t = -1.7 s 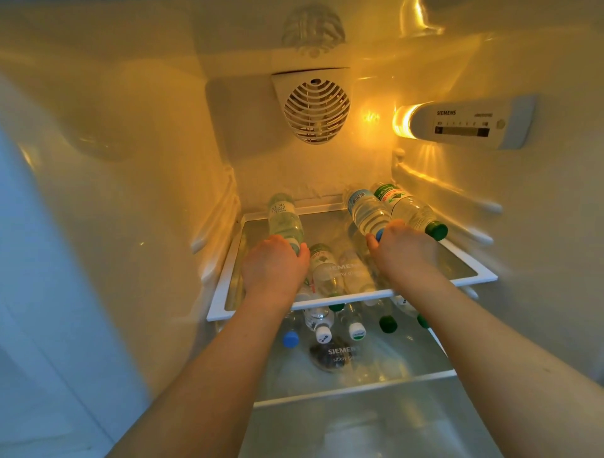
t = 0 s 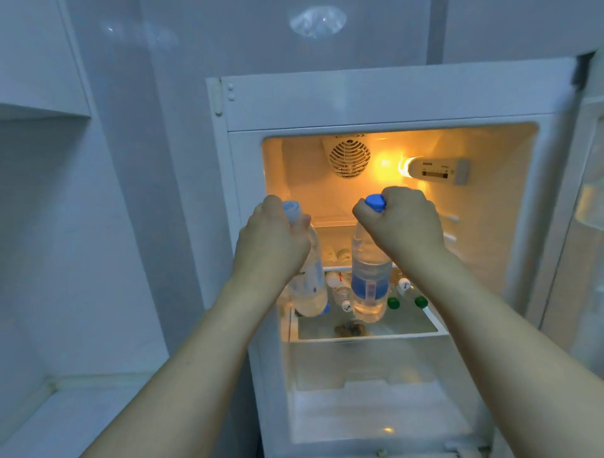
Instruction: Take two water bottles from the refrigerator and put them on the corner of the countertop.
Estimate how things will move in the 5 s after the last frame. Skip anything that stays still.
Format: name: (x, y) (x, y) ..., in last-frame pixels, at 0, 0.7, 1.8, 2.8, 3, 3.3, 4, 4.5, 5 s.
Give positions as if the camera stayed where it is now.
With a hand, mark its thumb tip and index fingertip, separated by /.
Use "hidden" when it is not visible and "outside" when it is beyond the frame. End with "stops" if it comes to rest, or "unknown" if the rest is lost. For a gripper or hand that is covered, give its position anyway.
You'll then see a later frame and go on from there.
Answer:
pale blue-capped water bottle: (305, 264) outside hidden hidden hidden hidden hidden hidden hidden
blue-capped water bottle with blue label: (371, 263) outside hidden hidden hidden hidden hidden hidden hidden
left hand: (300, 212)/(281, 218) outside unknown
right hand: (365, 203)/(385, 221) outside unknown

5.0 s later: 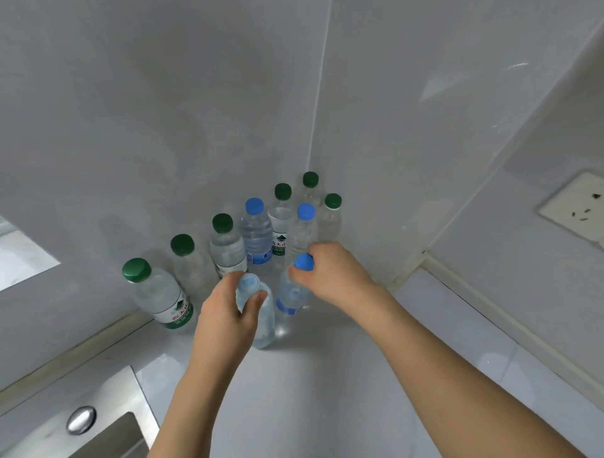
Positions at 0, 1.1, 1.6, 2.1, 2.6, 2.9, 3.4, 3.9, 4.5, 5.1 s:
pale blue-capped water bottle: (259, 312) (250, 271) (249, 279) (249, 279) hidden hidden hidden hidden hidden hidden
blue-capped water bottle with blue label: (294, 288) (275, 257) (275, 257) (275, 257) hidden hidden hidden hidden hidden hidden
left hand: (261, 289)/(251, 276) (255, 264)/(238, 250) (347, 308)/(334, 265) outside unknown
right hand: (293, 266)/(314, 270) (281, 255)/(295, 237) (387, 334)/(394, 297) outside unknown

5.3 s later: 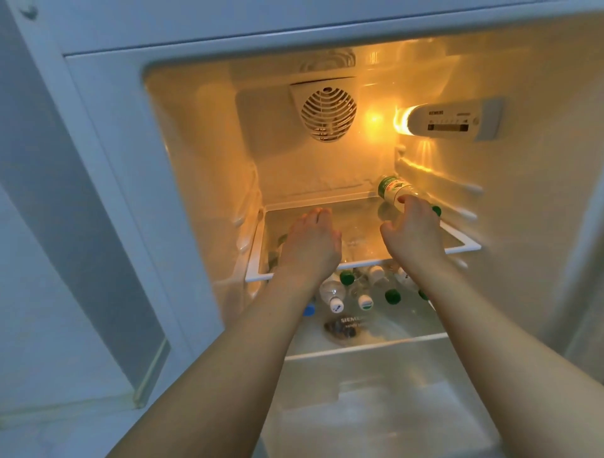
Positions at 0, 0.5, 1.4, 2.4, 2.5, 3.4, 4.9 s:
green-capped water bottle: (404, 195) (406, 196) (400, 195) (436, 299) (442, 317) (421, 348) (397, 408)
green-capped water bottle: (340, 255) (340, 255) (340, 255) (340, 255) (340, 255) (339, 254) (329, 335)
left hand: (338, 230)/(327, 210) (344, 232)/(328, 223) (344, 235)/(335, 235) (358, 303)/(359, 308) (352, 301)/(356, 306) (353, 264)/(354, 276) (307, 319)/(304, 348)
right hand: (389, 222)/(401, 201) (414, 218)/(427, 201) (408, 198)/(421, 185) unknown

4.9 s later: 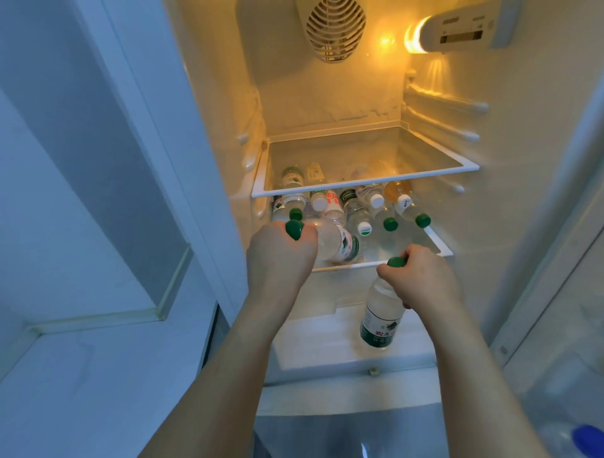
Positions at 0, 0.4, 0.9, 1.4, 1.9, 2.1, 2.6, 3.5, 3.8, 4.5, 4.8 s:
green-capped water bottle: (385, 306) (352, 339) (236, 429) outside hidden hidden hidden hidden hidden hidden hidden
green-capped water bottle: (328, 242) (285, 326) outside outside hidden hidden hidden hidden hidden hidden hidden
left hand: (309, 220)/(305, 247) (273, 280)/(251, 295) (107, 430)/(83, 439) outside unknown
right hand: (384, 265)/(398, 270) (337, 301)/(354, 298) (200, 400)/(213, 387) outside unknown

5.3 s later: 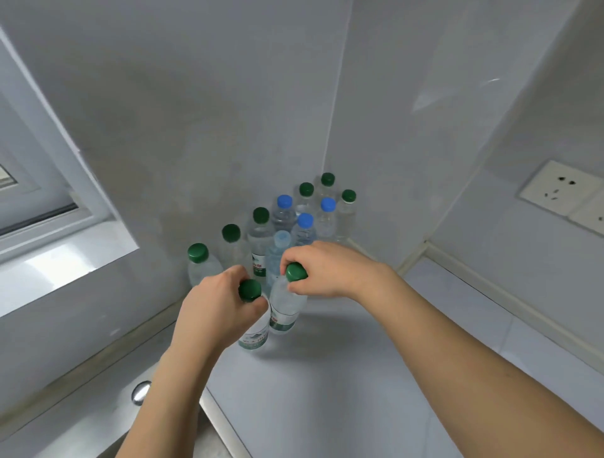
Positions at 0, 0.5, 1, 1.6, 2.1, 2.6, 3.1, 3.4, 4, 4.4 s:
green-capped water bottle: (287, 299) (258, 281) (256, 281) (256, 281) (256, 281) hidden hidden hidden hidden hidden
green-capped water bottle: (253, 318) (240, 309) (236, 306) (227, 305) (227, 305) hidden hidden hidden hidden hidden
left hand: (255, 295)/(245, 292) (233, 280)/(225, 277) (224, 280)/(215, 271) (362, 287)/(365, 261) (582, 392)/(585, 350) unknown
right hand: (292, 282)/(284, 273) (248, 259)/(249, 251) (259, 270)/(251, 236) (401, 295)/(404, 261) outside unknown

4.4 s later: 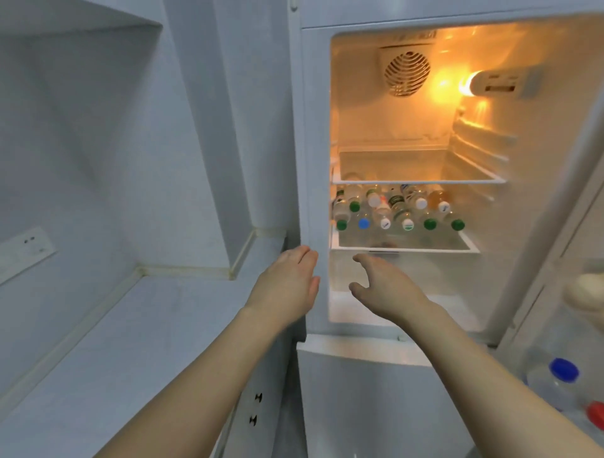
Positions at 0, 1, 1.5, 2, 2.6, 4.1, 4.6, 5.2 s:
green-capped water bottle: (353, 194) (358, 183) (356, 186) (358, 190) (358, 205) (163, 414) outside hidden
white-capped clear bottle with green neck band: (373, 193) (376, 178) (375, 178) (384, 181) (388, 199) (229, 384) outside outside
left hand: (318, 271)/(316, 249) (360, 198)/(356, 213) (358, 198)/(348, 207) (358, 202)/(354, 214) (354, 220)/(361, 232) (147, 382)/(127, 401) outside unknown
right hand: (353, 281)/(355, 252) (374, 193)/(376, 196) (369, 192)/(370, 199) (387, 196)/(382, 203) (398, 214)/(392, 221) (220, 353)/(237, 340) outside/(126, 429) unknown

